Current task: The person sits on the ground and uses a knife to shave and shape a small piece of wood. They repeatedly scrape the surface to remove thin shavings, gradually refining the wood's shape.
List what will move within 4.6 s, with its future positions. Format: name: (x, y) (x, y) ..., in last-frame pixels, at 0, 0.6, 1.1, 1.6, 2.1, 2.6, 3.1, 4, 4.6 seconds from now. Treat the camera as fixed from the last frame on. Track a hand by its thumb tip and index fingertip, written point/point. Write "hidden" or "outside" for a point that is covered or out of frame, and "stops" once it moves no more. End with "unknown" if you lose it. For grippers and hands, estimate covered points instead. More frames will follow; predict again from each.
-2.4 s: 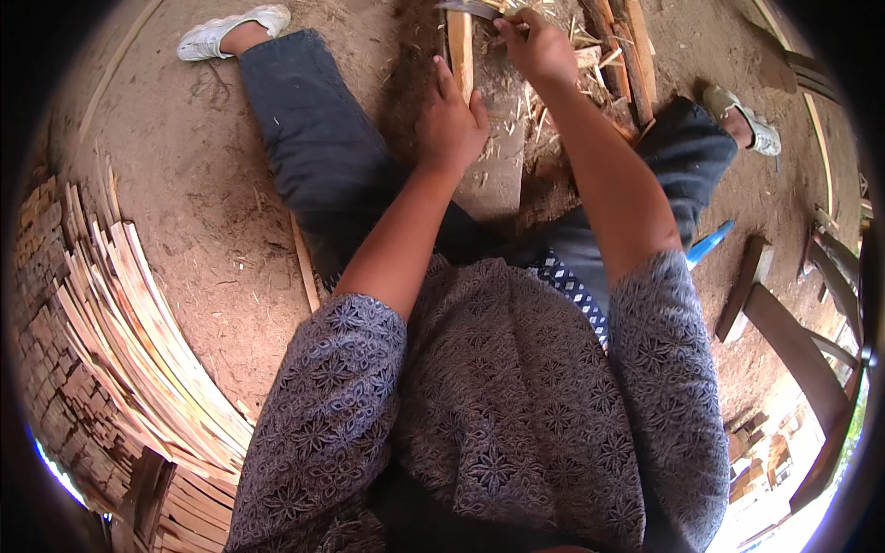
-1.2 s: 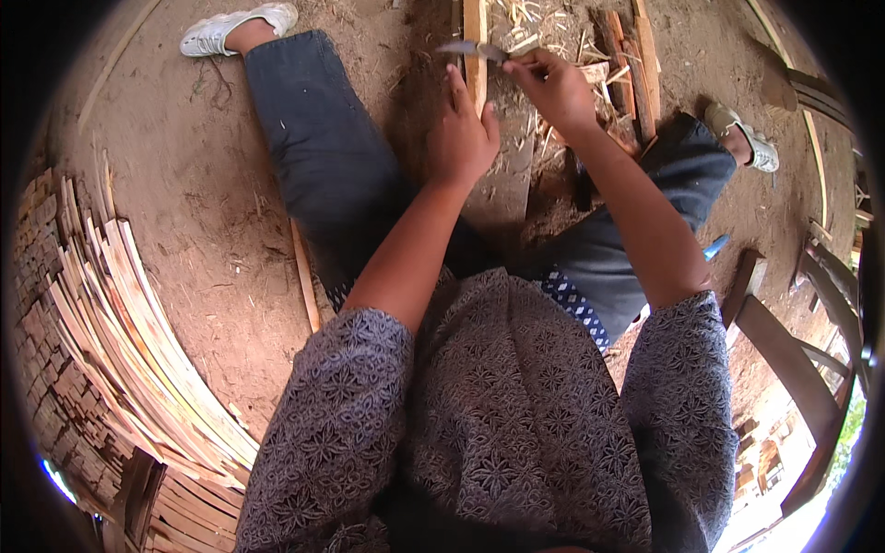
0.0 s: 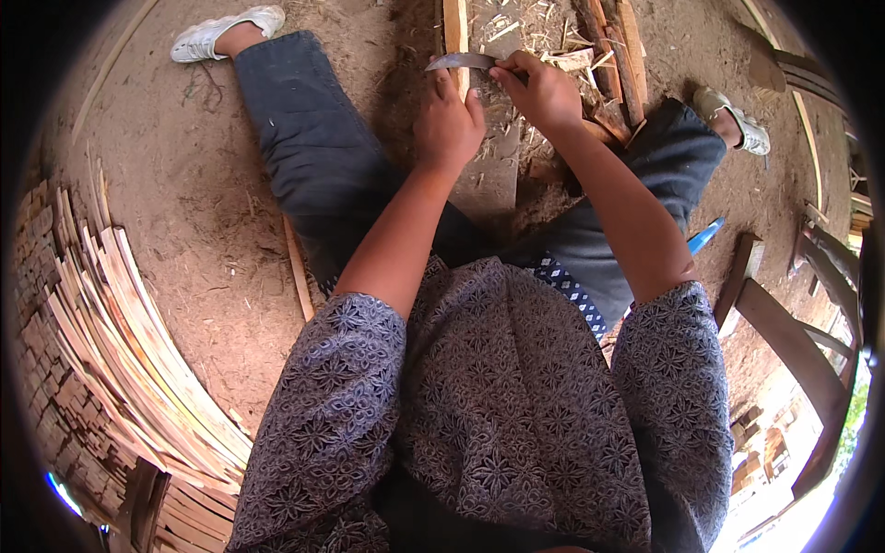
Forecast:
small light wooden stick: (456, 41) (443, 42) (423, 54) (480, 90) (481, 99) (486, 104) (477, 98) stops
small curved-blade knife: (477, 61) outside (495, 74) (491, 89) (484, 81) (492, 85) (476, 57) (476, 50) (487, 59)
left hand: (473, 95)/(434, 64) (460, 89)/(421, 57) (406, 68)/(397, 36) (484, 109)/(466, 105) (525, 181)/(479, 168) (545, 175)/(509, 173) (531, 169)/(501, 168) (528, 144)/(504, 151) (534, 148)/(507, 153)
right hand: (492, 70)/(502, 68) outside (504, 110)/(505, 85) (505, 119)/(504, 104) (506, 106)/(508, 91) (516, 98)/(522, 97) (492, 68)/(511, 72) (489, 57)/(508, 60) (496, 70)/(520, 73)

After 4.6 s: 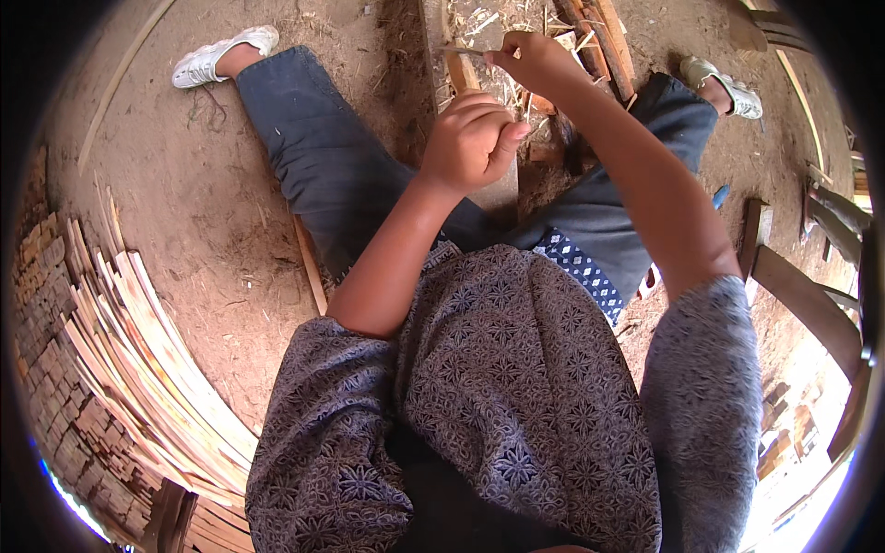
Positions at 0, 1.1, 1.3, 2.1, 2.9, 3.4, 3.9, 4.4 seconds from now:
left hand: (526, 121)/(502, 131) (524, 116)/(504, 129) (519, 115)/(500, 128) (524, 110)/(505, 123) (528, 114)/(503, 130) (531, 120)/(497, 138) (531, 115)/(491, 140) (521, 101)/(492, 126)
right hand: (484, 62)/(507, 62) (476, 49)/(499, 51) (482, 53)/(505, 57) (482, 55)/(498, 56) (492, 64)/(512, 66) (477, 54)/(500, 54) (497, 71)/(524, 70) (483, 51)/(501, 52)

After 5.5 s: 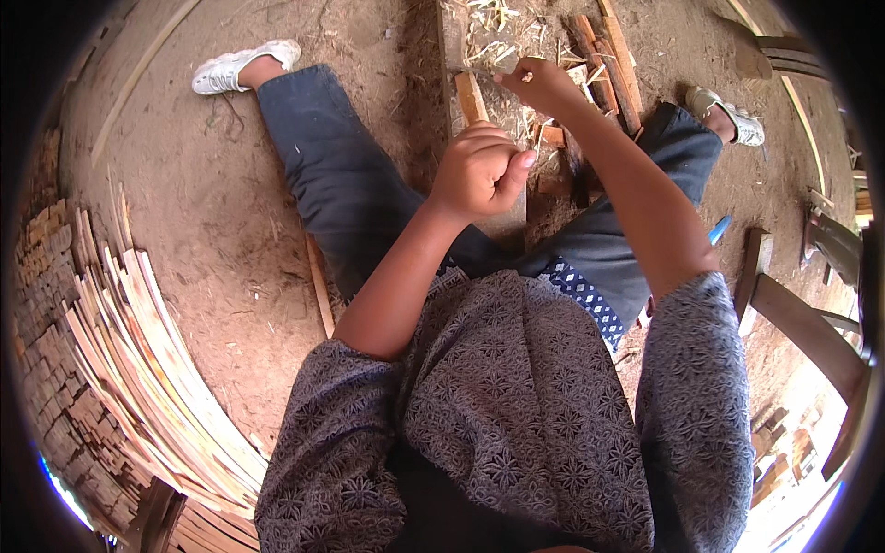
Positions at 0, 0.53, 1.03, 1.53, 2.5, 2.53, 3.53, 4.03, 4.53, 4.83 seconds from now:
small curved-blade knife: (483, 73) (472, 70) (484, 97) (473, 71) (481, 73) (485, 77) (501, 91) (480, 73) (507, 108) (499, 107)
left hand: (531, 150)/(509, 168) (528, 141)/(505, 160) (517, 135)/(503, 154) (522, 133)/(510, 148) (529, 142)/(504, 164) (530, 145)/(505, 167) (538, 145)/(507, 168) (536, 149)/(503, 170) (543, 157)/(513, 163) (537, 148)/(516, 159)
right hand: (492, 82)/(516, 88) (482, 78)/(504, 82) (499, 101)/(528, 105) (484, 75)/(507, 72) (492, 79)/(517, 82) (493, 81)/(518, 84) (506, 92)/(533, 97) (488, 77)/(514, 81) (521, 114)/(547, 114) (515, 113)/(538, 112)

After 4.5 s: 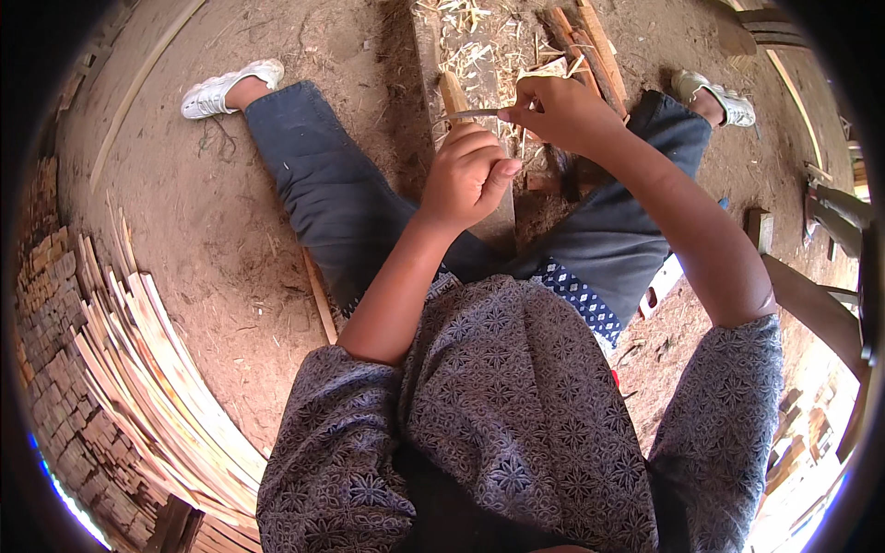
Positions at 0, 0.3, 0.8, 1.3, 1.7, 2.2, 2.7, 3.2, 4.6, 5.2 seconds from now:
small light wooden stick: (456, 105) (454, 104) (458, 109) (466, 105) (456, 107) (459, 108) (453, 113) (457, 130) (448, 121) (462, 111)
small curved-blade knife: (485, 112) (478, 111) (462, 76) (477, 90) (460, 75) (469, 92) (484, 115) (466, 102) (449, 87) (468, 110)
left hand: (520, 158)/(493, 166) (513, 150)/(495, 162) (516, 154)/(499, 170) (535, 146)/(512, 160) (510, 152)/(494, 165) (530, 171)/(502, 172) (528, 170)/(503, 178) (518, 178)/(503, 183) (500, 171)/(490, 182) (483, 151)/(476, 167)
right hand: (499, 116)/(526, 113) (494, 116)/(518, 113) (475, 81)/(500, 82) (488, 95)/(511, 94) (469, 76)/(491, 79) (476, 95)/(506, 91) (500, 119)/(525, 114) (477, 109)/(501, 105) (464, 92)/(484, 88) (481, 110)/(509, 104)

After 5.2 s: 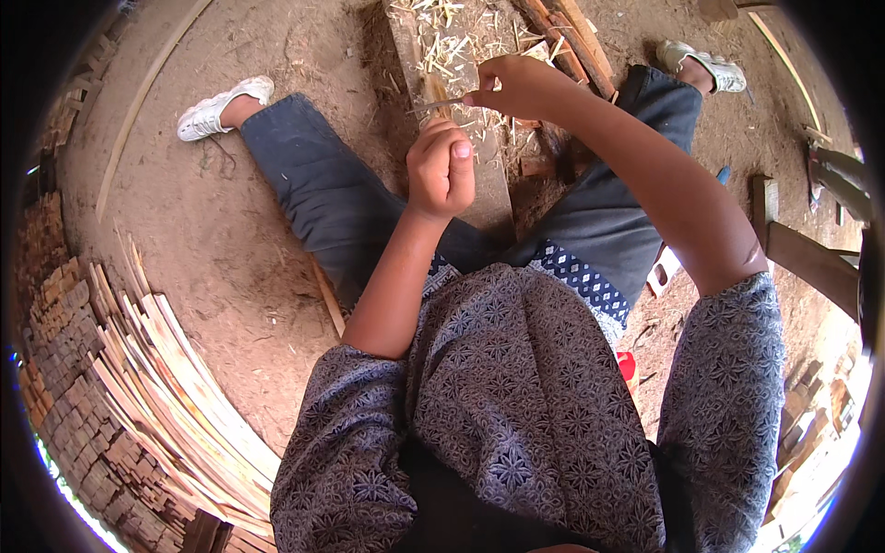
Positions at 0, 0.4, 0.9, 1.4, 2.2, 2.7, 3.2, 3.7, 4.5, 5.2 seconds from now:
small light wooden stick: (440, 102) (436, 102) (427, 105) (431, 109) (433, 121) (439, 118) (445, 117) (446, 117) (436, 108) (434, 97)
small curved-blade knife: (451, 102) (446, 77) (462, 101) (446, 82) (451, 88) (460, 95) (440, 79) (466, 103) (442, 92) (439, 74)
left hand: (464, 138)/(461, 156) (484, 143)/(479, 157) (500, 154)/(478, 166) (506, 147)/(490, 154) (497, 172)/(487, 179) (529, 200)/(497, 188) (537, 196)/(499, 199) (514, 199)/(486, 199) (511, 173)/(475, 181) (496, 141)/(473, 159)
right hand: (463, 101)/(491, 92) (452, 78)/(479, 75) (475, 102)/(502, 99) (452, 87)/(478, 79) (456, 91)/(479, 87) (468, 99)/(495, 89) (452, 79)/(475, 76) (477, 106)/(505, 97) (456, 99)/(481, 93) (447, 83)/(470, 78)

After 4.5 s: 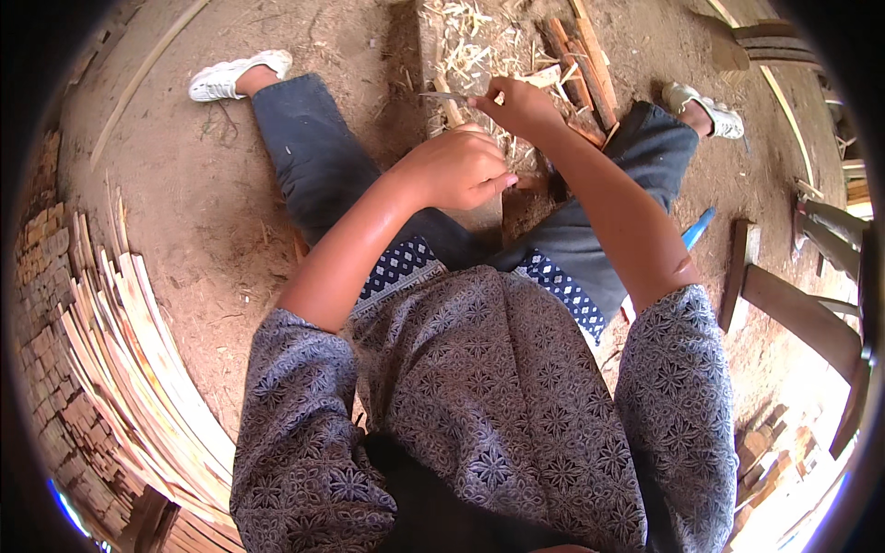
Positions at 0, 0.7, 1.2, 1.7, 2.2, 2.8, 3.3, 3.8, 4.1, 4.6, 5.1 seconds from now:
small curved-blade knife: (455, 97) (454, 80) (472, 99) (453, 82) (463, 102) (456, 88) (459, 91) (458, 87) (466, 81) (441, 81) (470, 104)
left hand: (510, 179)/(475, 182) (503, 147)/(477, 161) (500, 156)/(469, 171) (507, 164)/(475, 177) (508, 218)/(461, 188) (517, 172)/(487, 175) (512, 175)/(488, 181) (515, 168)/(491, 178) (509, 171)/(475, 181) (519, 184)/(483, 192) (517, 196)/(480, 201)
right hand: (467, 104)/(491, 104) (461, 89)/(482, 89) (479, 101)/(511, 99) (461, 88)/(485, 92) (472, 104)/(503, 108) (467, 92)/(495, 90) (465, 94)/(496, 99) (461, 88)/(491, 90) (472, 87)/(498, 90) (450, 88)/(475, 90) (479, 105)/(508, 107)

